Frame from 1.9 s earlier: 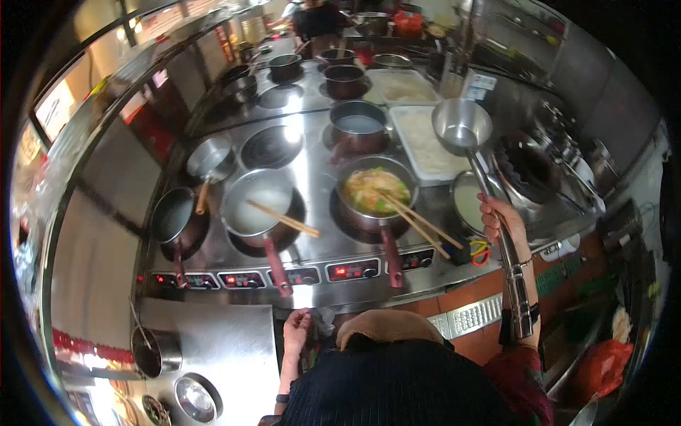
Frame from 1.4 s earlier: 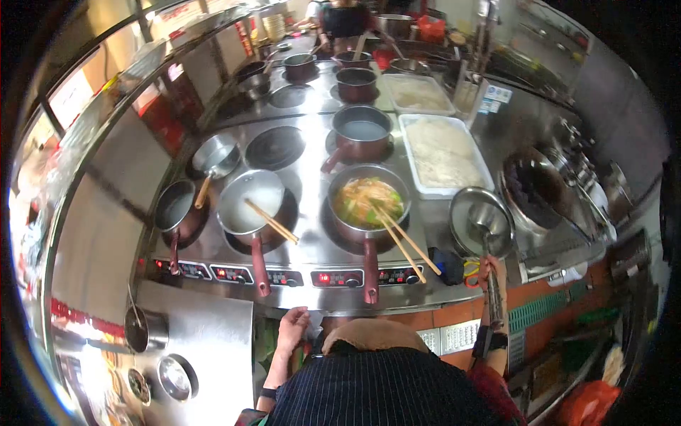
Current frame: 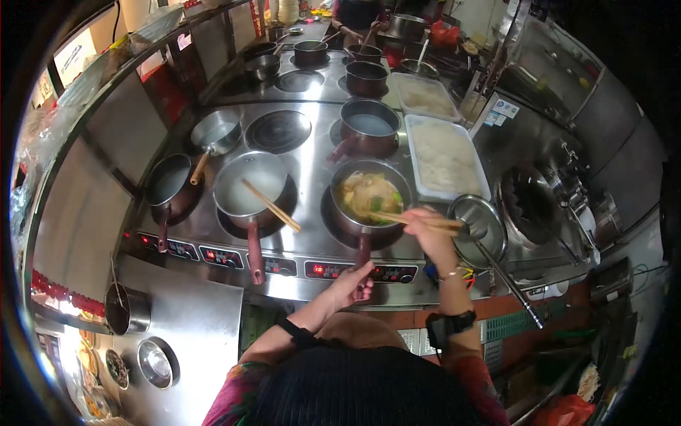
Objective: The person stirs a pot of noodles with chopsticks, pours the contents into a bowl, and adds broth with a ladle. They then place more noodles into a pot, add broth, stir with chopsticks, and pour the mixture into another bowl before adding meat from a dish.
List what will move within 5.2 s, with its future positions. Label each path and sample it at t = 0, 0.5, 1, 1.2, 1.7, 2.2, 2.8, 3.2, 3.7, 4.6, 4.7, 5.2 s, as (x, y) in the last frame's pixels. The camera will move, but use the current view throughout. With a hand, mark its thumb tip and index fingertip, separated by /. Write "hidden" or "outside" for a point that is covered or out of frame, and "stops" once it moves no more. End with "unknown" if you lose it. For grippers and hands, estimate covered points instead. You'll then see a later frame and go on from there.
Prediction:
pair of long wooden chopsticks: (417, 222) (411, 210) (399, 221) (406, 221) (408, 206) (401, 206) (410, 214) (411, 197) (433, 182) (417, 219) (421, 219) (390, 238)
left hand: (369, 263)/(371, 271) (357, 262)/(360, 268) (355, 261)/(351, 273) (352, 262)/(349, 271) (356, 261)/(352, 274) (355, 261)/(350, 272) (355, 263)/(354, 269) (356, 261)/(354, 266) (357, 261)/(355, 269) (358, 262)/(359, 265) stops
right hand: (410, 215)/(404, 216) (407, 206)/(402, 205) (393, 221)/(390, 215) (401, 215)/(397, 210) (399, 201)/(396, 197) (404, 216)/(401, 213) (399, 214)/(395, 210) (410, 195)/(406, 189) (429, 179)/(424, 177) (436, 218)/(426, 216) (443, 220)/(433, 218) (385, 240)/(383, 232)

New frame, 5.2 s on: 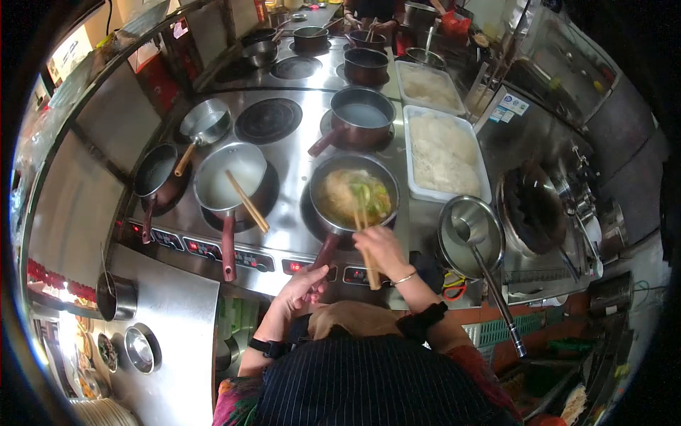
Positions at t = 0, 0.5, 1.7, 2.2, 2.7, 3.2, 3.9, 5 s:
pair of long wooden chopsticks: (365, 243) (413, 242) (401, 222) (392, 220) (416, 209) (407, 225) (405, 213) (399, 234)
right hand: (359, 245)/(357, 237) (398, 240)/(399, 234) (386, 217)/(384, 210) (380, 218)/(378, 213) (408, 205)/(405, 201) (399, 225)/(398, 220) (398, 209)/(396, 205) (383, 231)/(379, 226)

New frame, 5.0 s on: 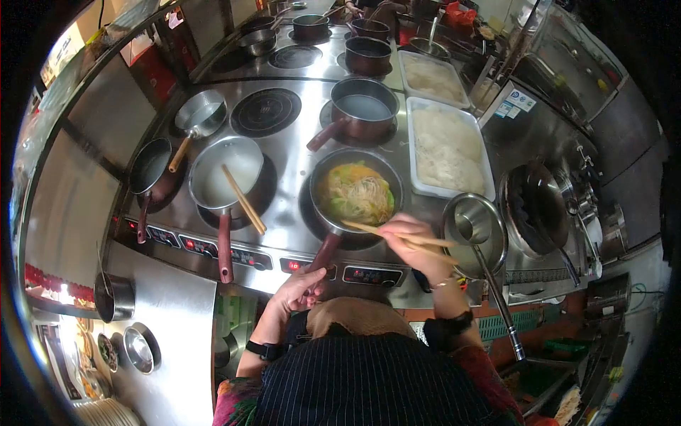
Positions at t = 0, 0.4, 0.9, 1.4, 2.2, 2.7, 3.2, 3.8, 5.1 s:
pair of long wooden chopsticks: (402, 239) (412, 229) (422, 216) (405, 224) (428, 227) (408, 245) (420, 215) (438, 203) (420, 222)
right hand: (385, 235)/(381, 230) (399, 225)/(399, 219) (431, 208)/(423, 208) (418, 220)/(411, 218) (426, 221)/(419, 219) (398, 235)/(396, 228) (429, 209)/(423, 206) (435, 195)/(431, 192) (438, 216)/(426, 217)

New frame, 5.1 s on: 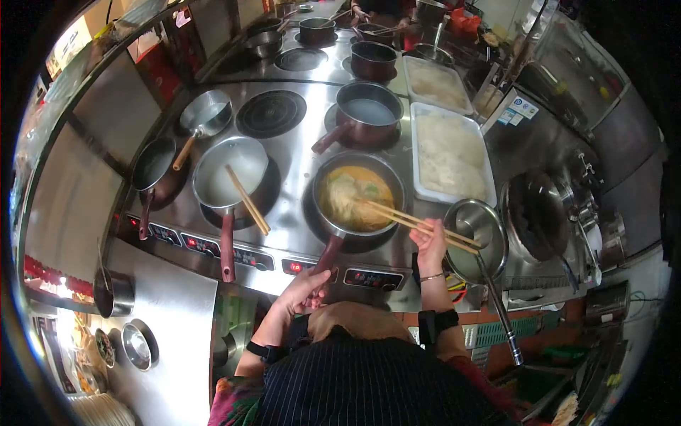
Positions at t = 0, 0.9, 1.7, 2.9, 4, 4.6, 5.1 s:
pair of long wooden chopsticks: (422, 226) (390, 241) (434, 229) (405, 238) (446, 213) (440, 221) (388, 239)
right hand: (440, 221)/(428, 221) (380, 239)/(379, 235) (434, 217)/(425, 218) (395, 232)/(392, 226) (440, 202)/(436, 201) (445, 210)/(437, 210) (369, 229)/(367, 220)

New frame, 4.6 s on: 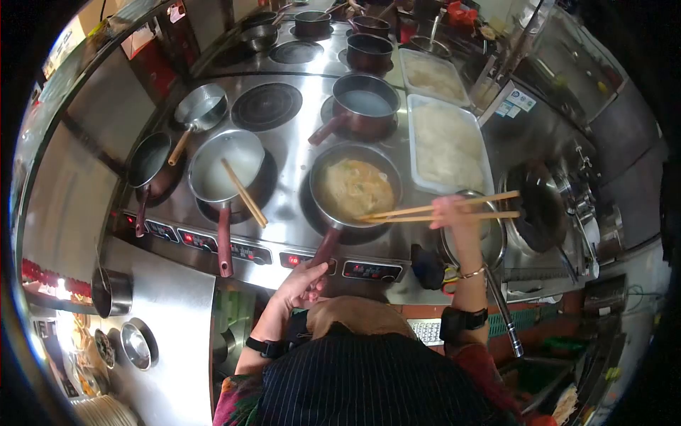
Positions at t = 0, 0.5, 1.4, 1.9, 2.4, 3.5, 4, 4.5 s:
long-handled steel ladle: (488, 272) (488, 272) (488, 272) (488, 272) (488, 272) (488, 272) (488, 272) (491, 250)
pair of long wooden chopsticks: (439, 212) (387, 231) (416, 226) (418, 235) (412, 246) (383, 250) stops
left hand: (326, 264)/(332, 266) (326, 264)/(331, 266) (329, 268)/(331, 267) (329, 268)/(330, 270) (315, 263)/(330, 271) (313, 293)/(322, 296) (298, 288)/(305, 290) (316, 302)/(316, 296)
right hand: (444, 200)/(436, 200) (368, 220)/(366, 211) (403, 217)/(401, 212) (403, 227)/(400, 224) (398, 244)/(397, 234) (418, 272)/(417, 254) (407, 280)/(405, 266) (487, 267)/(495, 259)

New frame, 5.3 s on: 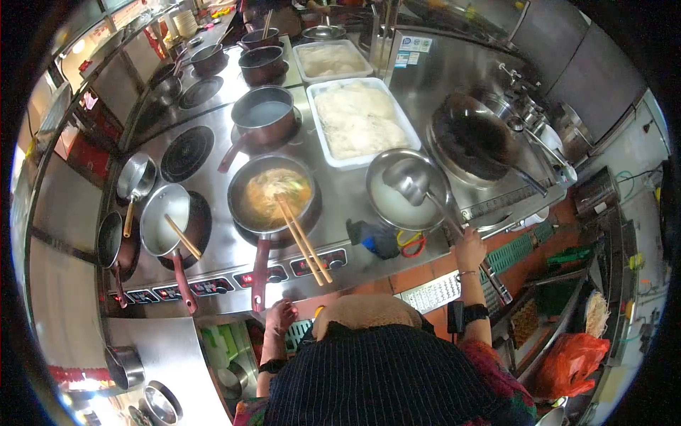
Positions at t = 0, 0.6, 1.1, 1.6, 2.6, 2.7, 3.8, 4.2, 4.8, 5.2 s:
long-handled steel ladle: (432, 198) (442, 181) (368, 165) (310, 170) (429, 210) (425, 210) (413, 219) stops
pair of long wooden chopsticks: (303, 240) (303, 240) (303, 240) (303, 240) (303, 240) (303, 240) (307, 208) (311, 188) (342, 176) (353, 190)
left hand: (285, 303)/(288, 299) (285, 308)/(287, 304) (277, 309)/(278, 305) (267, 316)/(269, 314) (266, 295)/(270, 295) (261, 296)/(271, 298) (265, 279)/(270, 291) (266, 279)/(268, 291) (253, 260)/(270, 260) (280, 240)/(290, 240)
right hand: (464, 238)/(468, 233) (462, 236)/(471, 232) (405, 223)/(411, 217) (370, 211)/(374, 195) (451, 250)/(460, 257) (447, 249)/(460, 252) (286, 209)/(288, 207) (300, 186)/(300, 182) (341, 167)/(339, 166) (354, 180)/(349, 180)

